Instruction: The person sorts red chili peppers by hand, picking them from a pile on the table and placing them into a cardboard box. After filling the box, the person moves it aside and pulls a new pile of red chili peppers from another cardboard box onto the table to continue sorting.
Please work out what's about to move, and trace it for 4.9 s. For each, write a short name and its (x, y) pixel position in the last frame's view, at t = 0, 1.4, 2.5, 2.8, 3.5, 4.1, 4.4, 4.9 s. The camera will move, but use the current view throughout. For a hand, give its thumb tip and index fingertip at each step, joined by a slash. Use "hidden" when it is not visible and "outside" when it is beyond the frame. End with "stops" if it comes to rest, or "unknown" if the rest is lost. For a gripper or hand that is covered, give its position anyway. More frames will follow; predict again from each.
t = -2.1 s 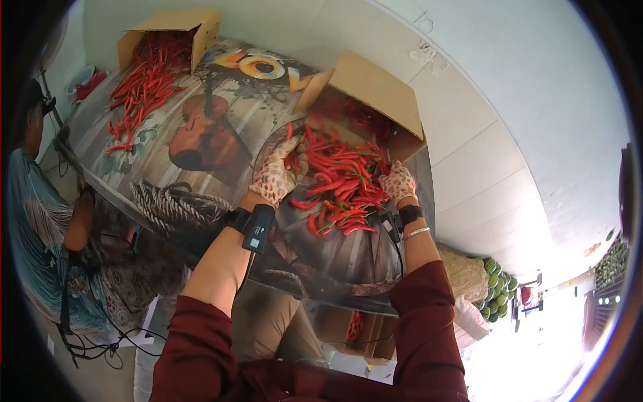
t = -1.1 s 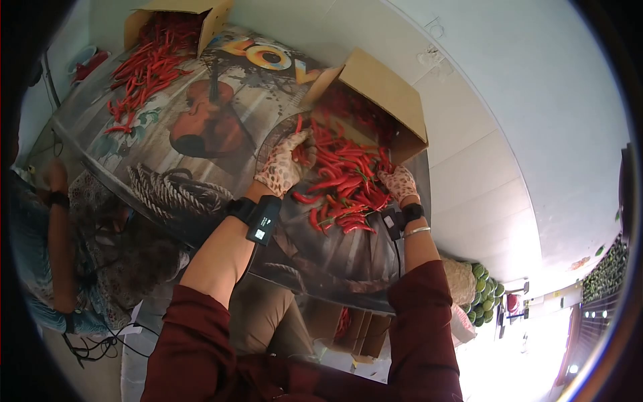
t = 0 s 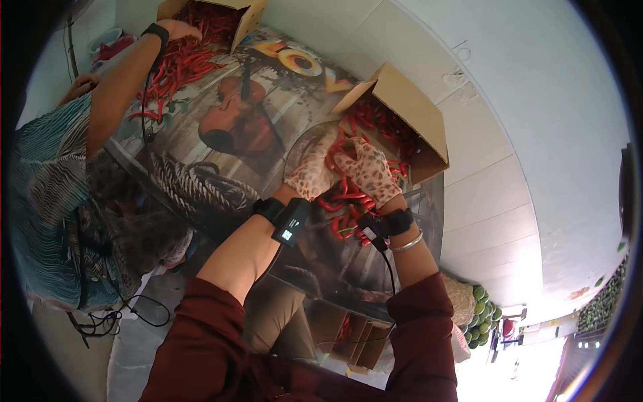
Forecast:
small handful of red chili peppers: hidden hidden hidden (367, 186) (329, 204) (390, 190) (430, 209) (438, 223)
right hand: (341, 158)/(349, 144) (366, 181)/(367, 165) (350, 207)/(348, 182) (363, 200)/(366, 175) (341, 213)/(334, 191) (381, 196)/(381, 183) (420, 206)/(422, 198) (433, 217)/(434, 212)

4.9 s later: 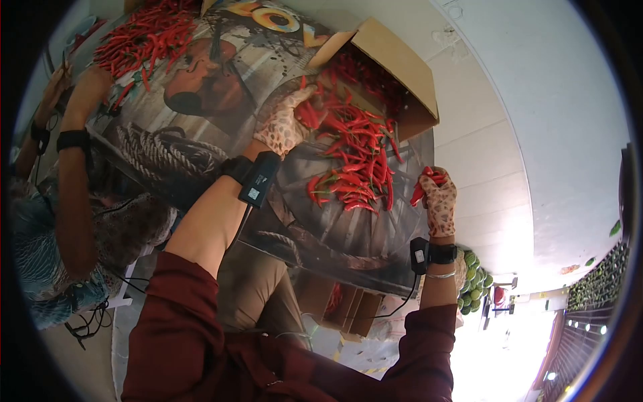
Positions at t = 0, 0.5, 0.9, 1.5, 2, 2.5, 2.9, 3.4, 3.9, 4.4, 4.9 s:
bunch of red chili peppers: (307, 115) (309, 115) (307, 115) (309, 116) (309, 116) (308, 115) (314, 100) (323, 99) (328, 102) (419, 124) (489, 264)
small handful of red chili peppers: (429, 182) (413, 159) (395, 151) (399, 159) (398, 158) (381, 106) hidden hidden hidden hidden hidden
left hand: (309, 90)/(312, 92) (308, 90)/(312, 91) (308, 93)/(312, 94) (310, 95)/(313, 95) (309, 89)/(314, 90) (309, 92)/(318, 91) (315, 97)/(319, 88) (319, 104)/(321, 94) (310, 89)/(327, 90) (296, 78)/(325, 89) (308, 88)/(322, 91)
right hand: (423, 176)/(425, 171) (408, 154)/(412, 151) (386, 155)/(397, 147) (387, 169)/(391, 159) (387, 164)/(393, 159) (361, 118)/(361, 116) (306, 112)/(324, 102) (307, 115)/(312, 104) (313, 122)/(317, 111) (402, 127)/(397, 123) (471, 263)/(472, 250)

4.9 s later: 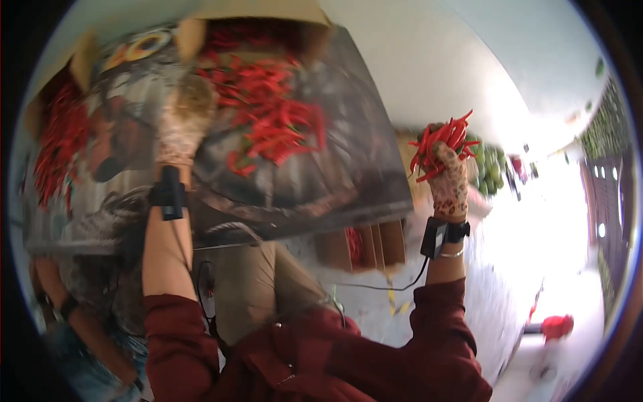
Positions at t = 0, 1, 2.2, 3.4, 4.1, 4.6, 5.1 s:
bunch of red chili peppers: (442, 144) (387, 237) (358, 242) hidden hidden hidden hidden
left hand: (177, 86)/(192, 79) (173, 85)/(188, 77) (180, 86)/(197, 81) (181, 87)/(197, 81) (178, 91)/(195, 84) (275, 58)/(275, 52) (297, 74)/(300, 68)
right hand: (441, 150)/(437, 134) (377, 242)/(380, 243) (411, 210)/(406, 210) (354, 74)/(345, 83) (346, 76)/(337, 80) (339, 78)/(332, 82) (333, 80)/(328, 82)

